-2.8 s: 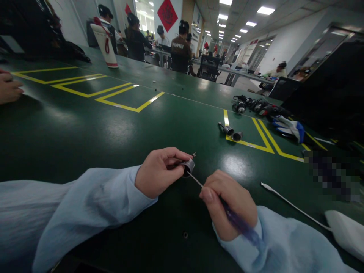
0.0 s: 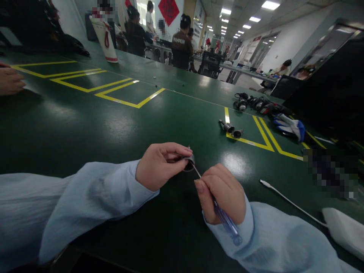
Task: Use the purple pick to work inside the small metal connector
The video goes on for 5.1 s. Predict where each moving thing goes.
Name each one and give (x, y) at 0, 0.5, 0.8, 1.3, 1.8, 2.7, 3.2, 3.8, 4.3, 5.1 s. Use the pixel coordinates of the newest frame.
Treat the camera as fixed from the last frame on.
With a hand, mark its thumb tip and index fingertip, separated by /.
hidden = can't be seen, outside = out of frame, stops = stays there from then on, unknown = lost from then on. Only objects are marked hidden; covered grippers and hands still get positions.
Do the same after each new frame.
purple-handled pick: (217, 206) (209, 151) (200, 128) (192, 120) (190, 122) (193, 127) (191, 123) (190, 123) (191, 123) (195, 131)
small cylindrical metal connector: (188, 162) (181, 129) (179, 118) (172, 113) (177, 114) (177, 121) (177, 122) (177, 123) (176, 122) (175, 130)
left hand: (190, 162)/(193, 156) (184, 128)/(184, 124) (182, 117)/(180, 114) (180, 121)/(181, 108) (180, 121)/(181, 112) (179, 124)/(180, 123) (178, 125)/(180, 124) (177, 126)/(180, 125) (177, 126)/(179, 125) (176, 132)/(177, 132)
right hand: (199, 182)/(198, 196) (201, 136)/(196, 147) (191, 115)/(190, 125) (198, 114)/(192, 119) (194, 115)/(187, 118) (187, 125)/(183, 125) (194, 120)/(188, 123) (194, 122)/(188, 122) (194, 122)/(189, 122) (189, 129)/(182, 129)

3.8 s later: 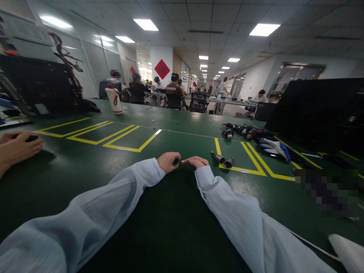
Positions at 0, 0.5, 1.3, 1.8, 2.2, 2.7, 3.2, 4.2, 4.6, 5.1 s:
purple-handled pick: (187, 162) (187, 162) (191, 170) (186, 168) (192, 167) (192, 166) (190, 167) (193, 167) (188, 167) (191, 169)
small cylindrical metal connector: (176, 162) (175, 161) (175, 169) (174, 169) (173, 169) (174, 170) (174, 169) (172, 166) (173, 164) (173, 167)
left hand: (176, 164)/(179, 163) (176, 164)/(178, 163) (175, 171)/(176, 170) stops
right hand: (190, 160)/(185, 162) (189, 161)/(185, 162) (186, 169)/(180, 170) (189, 166)/(185, 166) (188, 166)/(182, 168) (189, 165)/(184, 166) (190, 166)/(186, 166) (190, 165)/(185, 165) (188, 164)/(184, 165) (188, 166)/(182, 167)

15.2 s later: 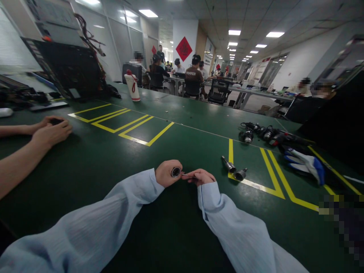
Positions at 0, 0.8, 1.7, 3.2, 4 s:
purple-handled pick: (194, 177) (198, 182) (197, 179) (200, 176) (200, 165)
small cylindrical metal connector: (175, 172) (176, 174) (177, 175) (179, 179) hidden
left hand: (182, 173)/(179, 175) (184, 176)/(180, 176) (183, 177)/(180, 177) (187, 181)/(185, 180) (193, 195)/(184, 180)
right hand: (194, 176)/(190, 176) (194, 179)/(188, 178) (196, 176)/(191, 176) (209, 170)/(207, 174) (204, 160)/(203, 165)

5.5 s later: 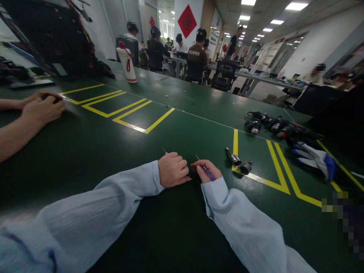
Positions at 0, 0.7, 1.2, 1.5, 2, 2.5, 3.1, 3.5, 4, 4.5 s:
purple-handled pick: (206, 169) (208, 167) (203, 173) (200, 177) (201, 179) (204, 179) (205, 176) (204, 173) (207, 172) (207, 174)
small cylindrical metal connector: hidden hidden (177, 162) (179, 167) (179, 168) (178, 167) (176, 159) (173, 153) (177, 161) (178, 158)
left hand: (192, 178)/(182, 172) (188, 170)/(183, 163) (184, 162)/(181, 163) (182, 168)/(181, 167) (180, 168)/(181, 167) (181, 166)/(181, 166) (185, 163)/(181, 151) (183, 156)/(181, 149) (187, 171)/(190, 162) (188, 166)/(187, 157)
right hand: (197, 166)/(193, 166) (199, 162)/(195, 160) (195, 168)/(194, 170) (187, 173)/(186, 174) (192, 176)/(189, 181) (195, 175)/(194, 180) (199, 173)/(199, 175) (195, 168)/(189, 173) (197, 166)/(193, 171) (198, 163)/(197, 177)

